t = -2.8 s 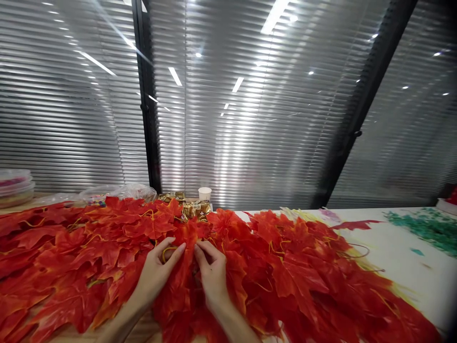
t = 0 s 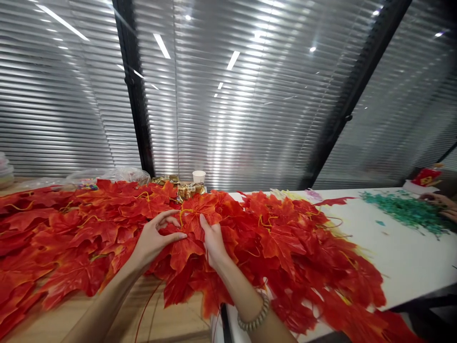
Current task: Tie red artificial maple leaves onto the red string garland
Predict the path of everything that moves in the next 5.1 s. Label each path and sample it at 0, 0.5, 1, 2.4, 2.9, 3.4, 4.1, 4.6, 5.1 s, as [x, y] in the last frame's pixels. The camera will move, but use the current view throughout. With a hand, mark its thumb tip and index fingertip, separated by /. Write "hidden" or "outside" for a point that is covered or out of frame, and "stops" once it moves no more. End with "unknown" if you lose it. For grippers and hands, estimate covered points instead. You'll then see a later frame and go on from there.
red artificial maple leaf: [198, 212] [202, 212] [202, 210] [207, 209] [203, 208] [193, 212] [180, 203] [161, 196] [174, 200]
left hand: [187, 233]/[180, 212] [189, 238]/[187, 221] [191, 242]/[190, 239] [184, 230]/[186, 227] [158, 233]/[177, 231] [172, 215]/[169, 235] [155, 207]/[161, 213] [137, 205]/[139, 208] [151, 207]/[156, 209]
right hand: [201, 215]/[199, 215] [204, 214]/[206, 219] [204, 212]/[200, 216] [208, 212]/[210, 219] [205, 212]/[207, 226] [199, 215]/[205, 232] [210, 210]/[204, 216] [199, 216]/[194, 217] [186, 223]/[178, 229]

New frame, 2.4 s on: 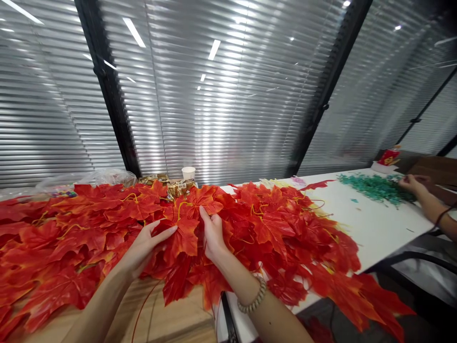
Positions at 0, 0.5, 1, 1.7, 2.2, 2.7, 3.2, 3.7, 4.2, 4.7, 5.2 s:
red artificial maple leaf: [199, 205] [195, 204] [185, 209] [171, 201] [149, 196] [164, 199] [146, 202] [144, 203] [148, 201] [152, 202] [154, 203]
red string garland with maple leaves: [186, 262] [185, 264] [183, 266] [183, 263] [179, 262] [177, 267] [178, 262] [179, 262] [176, 265] stops
left hand: [177, 229]/[179, 226] [150, 235]/[170, 231] [163, 215]/[162, 236] [144, 209]/[151, 214] [123, 209]/[126, 212] [139, 209]/[145, 211] [110, 213]/[127, 211] [109, 212]/[126, 208] [167, 221]/[169, 208] [174, 224]/[175, 213] [174, 226]/[180, 219]
right hand: [201, 208]/[203, 215] [197, 208]/[201, 222] [192, 212]/[199, 228] [202, 206]/[197, 212] [192, 213]/[187, 214] [179, 221]/[170, 228] [195, 212]/[191, 204] [199, 208]/[200, 206] [186, 218]/[182, 211] [185, 218]/[185, 214] [183, 224]/[177, 215]

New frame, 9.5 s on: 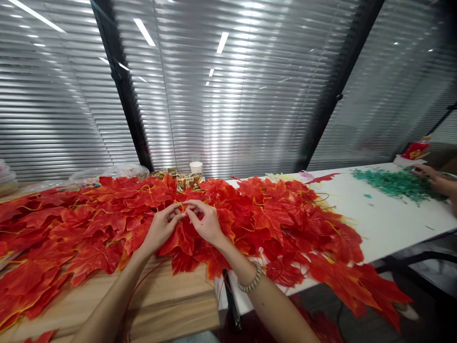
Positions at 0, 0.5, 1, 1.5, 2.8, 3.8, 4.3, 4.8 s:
left hand: [184, 213]/[186, 208] [185, 214]/[187, 209] [186, 214]/[188, 211] [186, 215]/[189, 210] [187, 216]/[190, 213] [188, 217]/[191, 213] [188, 218]/[191, 215] [187, 218]/[191, 217]

